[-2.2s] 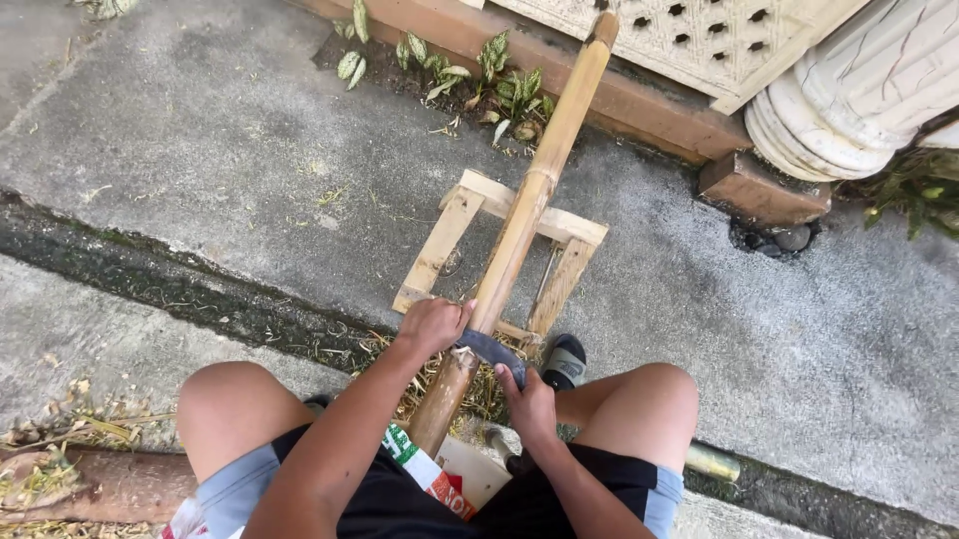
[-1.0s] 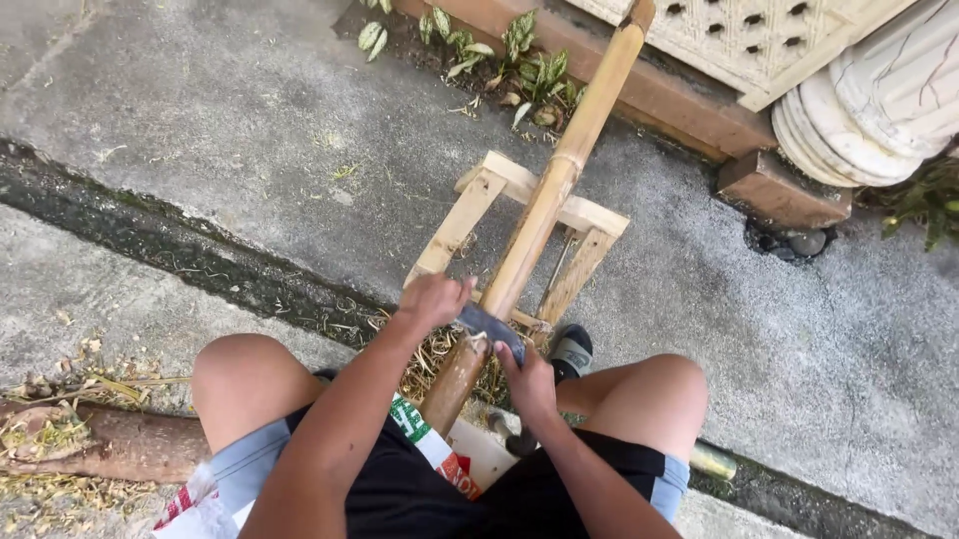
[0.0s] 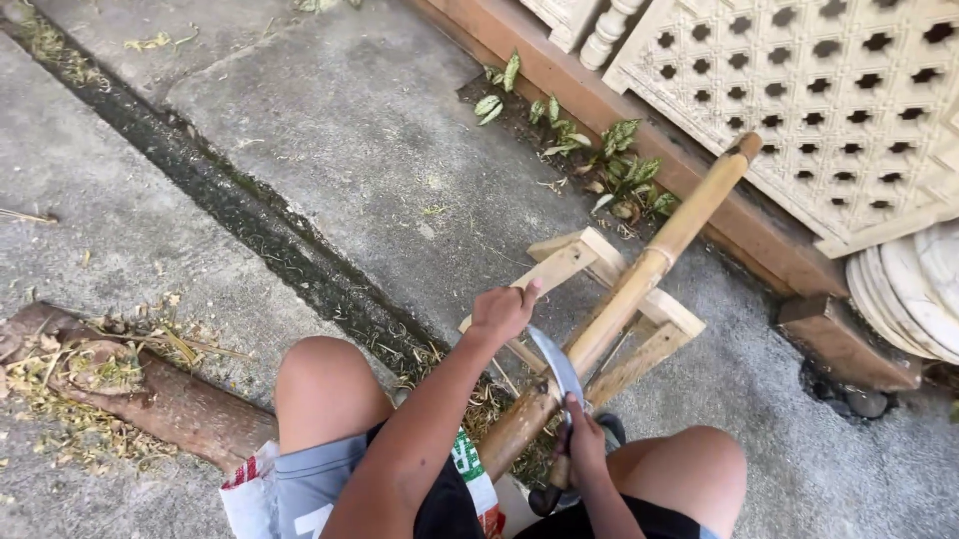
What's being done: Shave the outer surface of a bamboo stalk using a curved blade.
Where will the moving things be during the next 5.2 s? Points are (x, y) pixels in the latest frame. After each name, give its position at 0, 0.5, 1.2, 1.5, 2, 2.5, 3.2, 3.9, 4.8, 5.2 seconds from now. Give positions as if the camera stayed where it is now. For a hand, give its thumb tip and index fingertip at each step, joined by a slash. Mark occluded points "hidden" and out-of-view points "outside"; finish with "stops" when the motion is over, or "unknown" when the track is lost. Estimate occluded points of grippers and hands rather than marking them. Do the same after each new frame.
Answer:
curved knife with wooden handle: (569, 389) (619, 389) (728, 297) (700, 283) (706, 288) (702, 282) (692, 285) (694, 280) (686, 281) (687, 284)
bamboo pole: (617, 310) (622, 305) (645, 292) (647, 288) (644, 291) (647, 288) (636, 293) (643, 280) stops
left hand: (540, 287)/(518, 322) (584, 367)/(551, 351) (584, 390)/(563, 350) (586, 384)/(572, 330) (588, 361)/(578, 324) (595, 365)/(575, 333) (606, 346)/(574, 331) (674, 224)/(652, 232) (664, 220)/(637, 241) (661, 224)/(635, 245)
right hand: (569, 397)/(561, 413) (620, 397)/(600, 404) (719, 294)/(703, 309) (694, 279)/(685, 293) (694, 283)/(689, 297) (693, 282)/(688, 303) (684, 285)/(689, 313) stops

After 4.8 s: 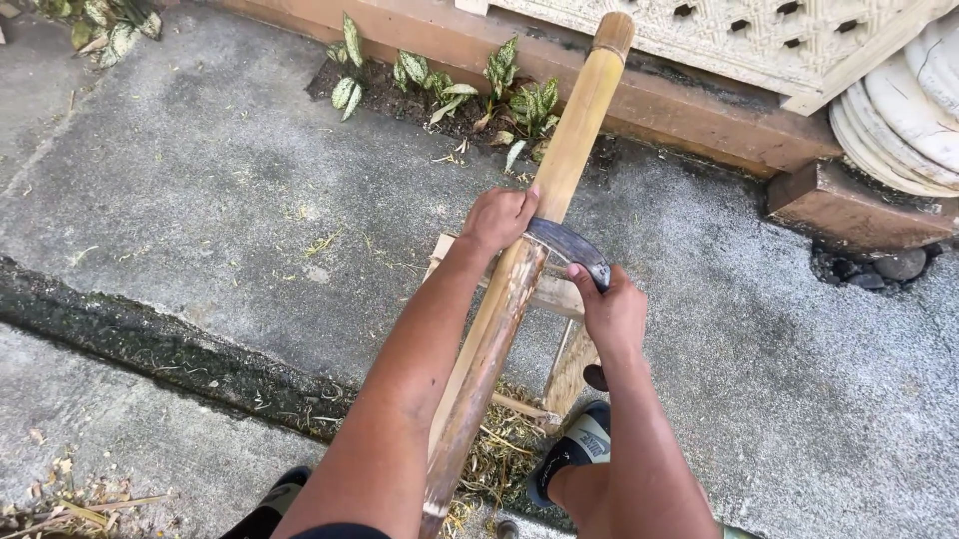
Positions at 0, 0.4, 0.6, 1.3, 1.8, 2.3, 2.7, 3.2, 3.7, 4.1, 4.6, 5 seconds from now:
curved knife with wooden handle: (587, 258) (589, 261) (588, 263) (582, 262) (582, 261) (584, 262) (582, 262) (583, 265) (581, 267) (581, 278) (579, 290) (577, 306)
left hand: (538, 187)/(521, 220) (536, 193)/(520, 227) (538, 193)/(520, 228) (549, 180)/(527, 225) (541, 187)/(523, 228) (539, 193)/(517, 234) (537, 192)/(516, 232) (536, 194)/(515, 234) (535, 195)/(515, 236) (526, 205)/(511, 240) (526, 217)/(507, 256) (522, 230)/(505, 269)
right hand: (571, 266)/(600, 291) (571, 268)/(599, 297) (570, 271)/(596, 301) (564, 269)/(595, 296) (565, 268)/(596, 295) (563, 267)/(592, 295) (562, 269)/(591, 296) (561, 270)/(588, 301) (561, 272)/(590, 300) (559, 282)/(592, 307) (557, 297)/(589, 322) (555, 312)/(585, 341)

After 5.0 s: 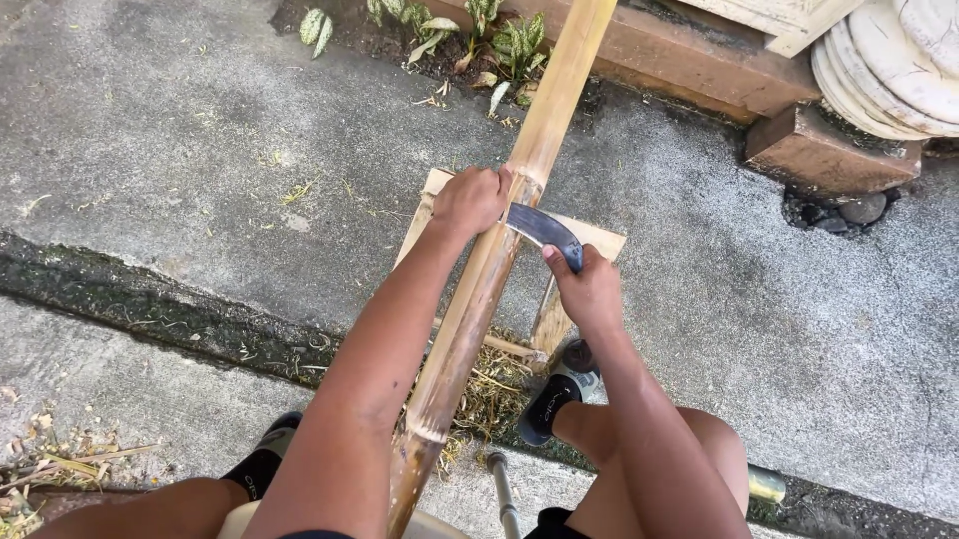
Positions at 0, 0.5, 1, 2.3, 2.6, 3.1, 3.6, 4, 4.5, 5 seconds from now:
curved knife with wooden handle: (565, 243) (554, 279) (551, 285) (528, 305) (523, 320) (512, 336) (497, 371) (469, 407) (490, 337) (534, 240)
left hand: (510, 165)/(492, 207) (497, 202)/(482, 234) (499, 212)/(478, 248) (489, 239)/(470, 273) (484, 249)/(465, 283) (471, 263)/(451, 307) (450, 294)/(432, 337) (426, 331)/(412, 375) (433, 258)/(415, 301) (499, 165)/(478, 200)
right hand: (544, 249)/(573, 277) (535, 284)/(564, 313) (537, 286)/(564, 317) (512, 306)/(535, 327) (508, 321)/(529, 340) (498, 339)/(514, 346) (482, 373)/(502, 384) (458, 408)/(481, 424) (477, 345)/(497, 361) (525, 241)/(547, 263)

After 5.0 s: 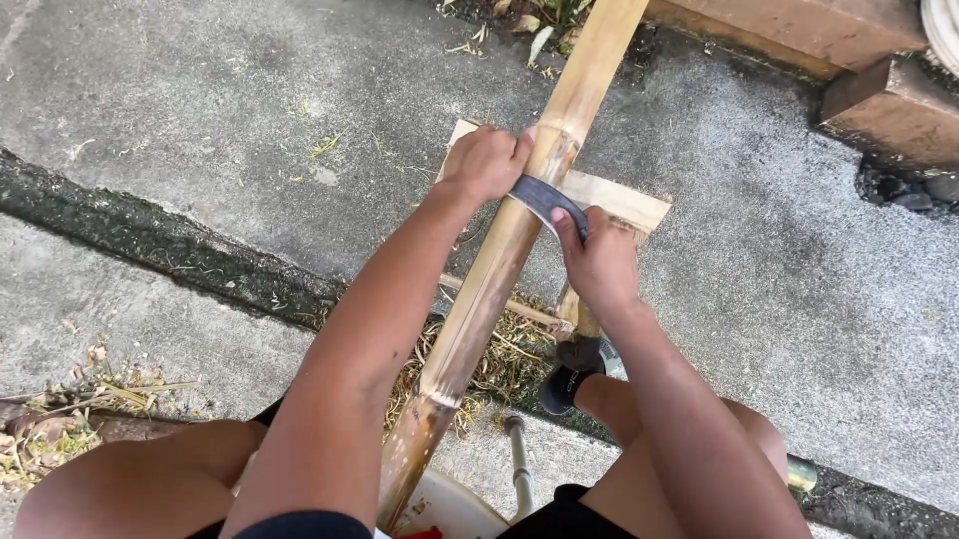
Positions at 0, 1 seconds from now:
curved knife with wooden handle: (568, 213) (560, 247)
left hand: (533, 127)/(508, 167) (514, 174)/(496, 214)
right hand: (558, 214)/(581, 238) (545, 247)/(573, 266)

